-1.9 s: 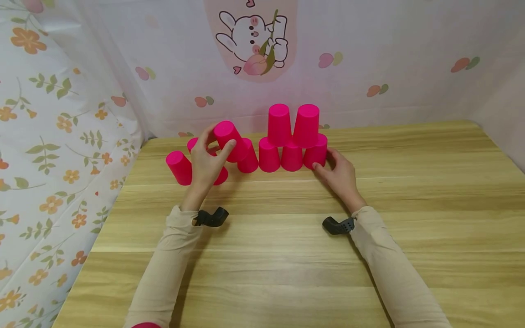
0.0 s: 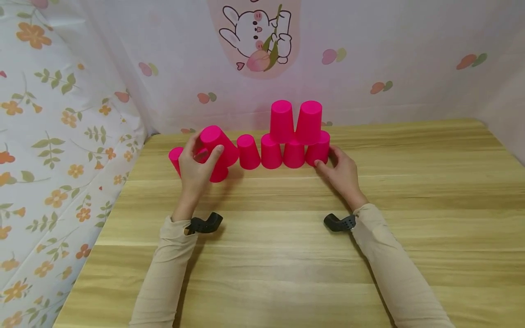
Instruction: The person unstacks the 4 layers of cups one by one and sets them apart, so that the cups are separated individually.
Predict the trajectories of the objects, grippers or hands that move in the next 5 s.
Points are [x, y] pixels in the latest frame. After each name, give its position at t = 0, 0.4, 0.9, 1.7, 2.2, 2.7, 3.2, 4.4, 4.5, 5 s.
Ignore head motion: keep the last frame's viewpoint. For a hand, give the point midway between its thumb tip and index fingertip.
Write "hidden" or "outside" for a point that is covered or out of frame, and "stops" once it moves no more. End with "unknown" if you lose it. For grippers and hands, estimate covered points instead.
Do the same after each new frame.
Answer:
pink plastic cup: [219, 146] [207, 145] [193, 146] [182, 146] [179, 145] [177, 147] [184, 152] [192, 161] stops
left hand: [216, 139] [202, 137] [190, 138] [176, 138] [173, 137] [176, 138] [185, 144] [191, 150] [190, 149] [184, 144]

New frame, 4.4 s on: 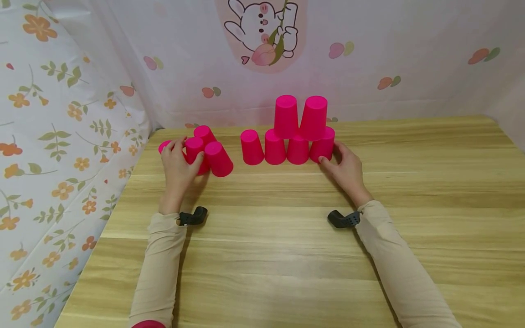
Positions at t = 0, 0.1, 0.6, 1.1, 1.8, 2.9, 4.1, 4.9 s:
left hand: [195, 145] [195, 144] [188, 139] [185, 137] [184, 134] [198, 130] [232, 140] [275, 118]

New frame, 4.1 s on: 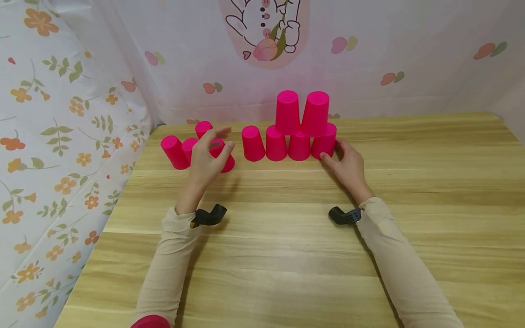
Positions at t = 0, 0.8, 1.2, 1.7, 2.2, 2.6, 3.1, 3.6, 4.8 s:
pink plastic cup: [287, 112] [287, 112] [287, 112] [287, 112] [287, 112] [288, 111] [289, 110] [286, 109] [255, 100]
left hand: [233, 136] [277, 113] [283, 106] [287, 104] [288, 102] [289, 104] [288, 105] [286, 102] [253, 94]

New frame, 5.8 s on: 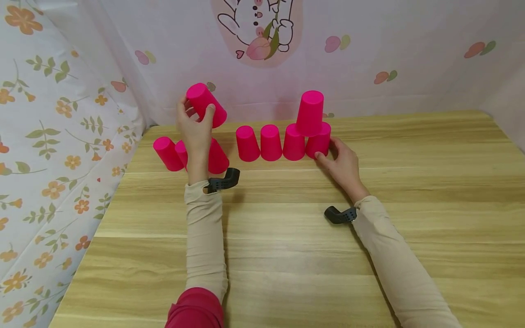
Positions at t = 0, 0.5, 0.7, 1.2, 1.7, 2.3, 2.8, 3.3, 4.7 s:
pink plastic cup: [206, 105] [188, 114] [188, 115] [180, 121] [180, 125] [190, 130] [193, 135] [193, 135] [200, 130]
left hand: [204, 99] [186, 108] [185, 109] [177, 114] [178, 118] [188, 123] [194, 128] [195, 130] [189, 120]

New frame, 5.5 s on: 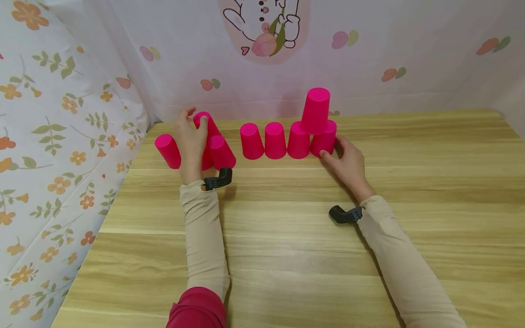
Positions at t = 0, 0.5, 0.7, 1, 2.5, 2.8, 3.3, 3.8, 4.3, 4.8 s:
left hand: [202, 110] [213, 102] [221, 100] [239, 98] [310, 112] [312, 114] [320, 107] [320, 105] [316, 101] [314, 102]

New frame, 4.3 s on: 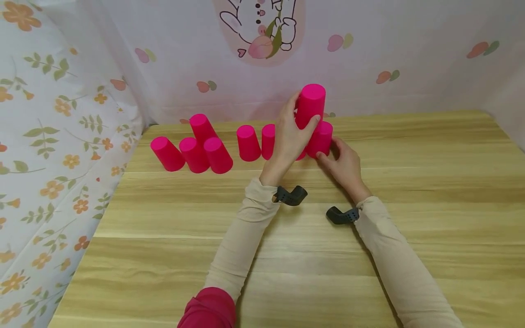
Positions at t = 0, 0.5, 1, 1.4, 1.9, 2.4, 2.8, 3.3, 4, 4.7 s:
pink plastic cup: [310, 107] [307, 108] [306, 108] [278, 117] [263, 133] [255, 146] [247, 152] [244, 157] [245, 161] [245, 161]
left hand: [313, 103] [311, 104] [308, 104] [281, 114] [265, 129] [257, 142] [248, 149] [247, 153] [248, 158] [248, 158]

